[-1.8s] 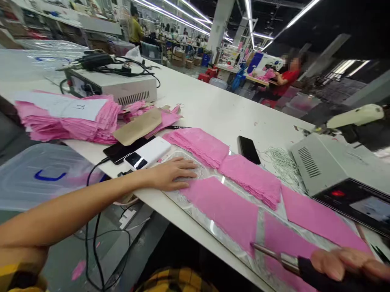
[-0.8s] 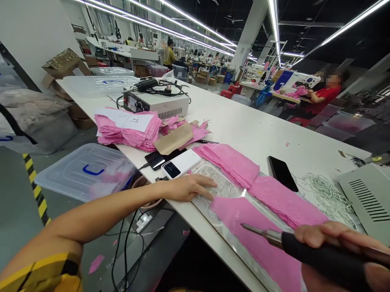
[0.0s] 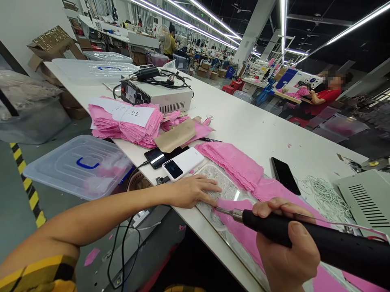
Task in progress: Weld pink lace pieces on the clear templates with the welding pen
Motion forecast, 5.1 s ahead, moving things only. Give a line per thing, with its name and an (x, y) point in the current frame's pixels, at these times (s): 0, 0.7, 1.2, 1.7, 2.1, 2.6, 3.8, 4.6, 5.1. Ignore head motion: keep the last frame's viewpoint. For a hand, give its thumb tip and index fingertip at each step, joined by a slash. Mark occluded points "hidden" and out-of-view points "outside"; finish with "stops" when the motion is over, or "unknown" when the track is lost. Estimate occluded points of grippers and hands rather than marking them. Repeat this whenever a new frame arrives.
black welding pen: (317, 242) (292, 232) (323, 234) (331, 235) outside outside (380, 231) outside outside
left hand: (199, 196)/(216, 207) (201, 199)/(215, 208) (200, 197)/(216, 207) (197, 195)/(216, 206) (210, 202)/(227, 210) (264, 244)/(274, 245) (242, 222)/(248, 217) (241, 219)/(249, 216) (241, 216)/(250, 216)
right hand: (290, 222)/(285, 214) (293, 224)/(292, 218) (290, 211)/(289, 207) (284, 207)/(283, 205) outside outside (322, 200)/(321, 198) (369, 211)/(364, 206) outside

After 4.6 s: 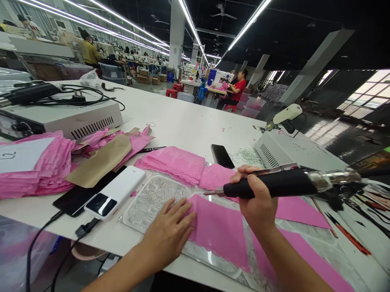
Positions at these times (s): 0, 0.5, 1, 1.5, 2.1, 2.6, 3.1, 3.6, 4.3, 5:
black welding pen: (282, 183) (346, 214) (342, 214) (338, 212) (291, 220) (245, 192) (239, 189) (235, 188) (216, 191) (213, 195)
left hand: (189, 224)/(196, 215) (188, 222)/(197, 215) (189, 222)/(198, 215) (190, 222)/(198, 216) (185, 242)/(190, 229) (171, 242)/(173, 226) (169, 242)/(172, 227) (167, 244)/(171, 228) (165, 253)/(168, 236) (162, 252)/(168, 238)
right hand: (249, 175)/(247, 172) (303, 200)/(300, 197) (299, 200)/(296, 197) (296, 200)/(295, 199) (286, 209)/(287, 204) (221, 186)/(222, 183) (218, 183)/(219, 181) (213, 183)/(214, 181) (199, 188)/(200, 185) (189, 194)/(191, 193)

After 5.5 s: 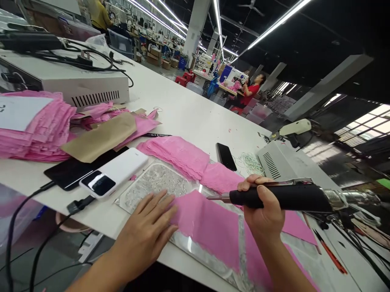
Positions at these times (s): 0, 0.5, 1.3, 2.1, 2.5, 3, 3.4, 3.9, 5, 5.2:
black welding pen: (289, 197) (284, 194) (309, 203) (343, 220) (362, 243) (359, 246) (358, 244) (364, 264) (366, 249) (365, 249)
left hand: (171, 223)/(178, 209) (167, 223)/(176, 210) (166, 221)/(176, 209) (167, 223)/(179, 206) (172, 232)/(190, 220) (195, 264)/(214, 257) (197, 268)/(216, 258) (197, 271)/(213, 258) outside/(257, 285) outside/(257, 285)
right hand: (258, 185)/(258, 183) (253, 184)/(253, 182) (273, 190)/(272, 188) (302, 205)/(298, 202) (320, 225)/(314, 220) (317, 229)/(311, 223) (314, 227)/(309, 225) (332, 249)/(318, 241) (325, 228)/(322, 223) (320, 226)/(319, 223)

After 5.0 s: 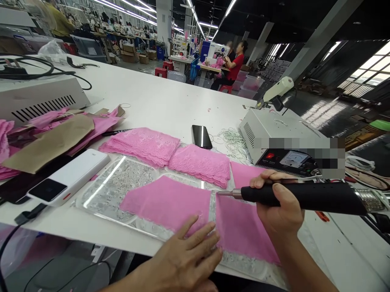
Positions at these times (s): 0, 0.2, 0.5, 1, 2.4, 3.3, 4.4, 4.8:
black welding pen: (310, 197) (309, 197) (319, 202) (309, 209) (364, 216) (347, 209) (378, 218) outside
left hand: (216, 289)/(222, 254) (215, 288)/(221, 254) (215, 288)/(222, 255) outside/(223, 262) (220, 255)/(227, 234) (221, 244)/(227, 222) (216, 239)/(228, 222) (216, 238)/(228, 222)
right hand: (275, 185)/(273, 182) (271, 185)/(271, 182) (283, 191)/(280, 186) (284, 202)/(278, 194) (325, 201)/(320, 195) (300, 193)/(298, 192) (324, 199)/(321, 198) (358, 211)/(353, 208)

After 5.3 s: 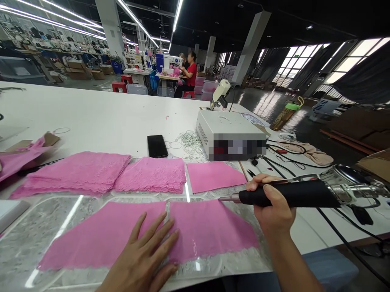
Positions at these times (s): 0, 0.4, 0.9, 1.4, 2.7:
black welding pen: (296, 195) (312, 199) (322, 206) (320, 204) (364, 224)
right hand: (265, 186)/(266, 185) (277, 189)/(276, 187) (286, 196)/(284, 193) (282, 194)/(281, 193) (314, 209)/(311, 205)

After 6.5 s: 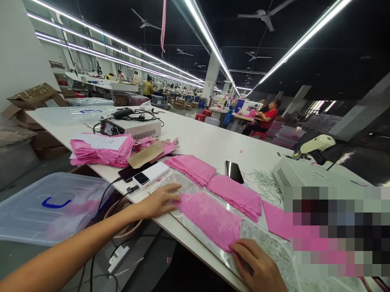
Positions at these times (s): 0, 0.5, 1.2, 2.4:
pink lace piece: (210, 217) (216, 182) (192, 164) hidden
black smartphone: (234, 172) (234, 172) (234, 172) (222, 175)
left hand: (177, 207)/(181, 203) (193, 161)/(191, 163) (188, 157)/(189, 159) (210, 164)/(221, 168)
right hand: (235, 251)/(228, 248) (241, 178)/(244, 186) (234, 182)/(232, 184) (226, 187)/(236, 167)

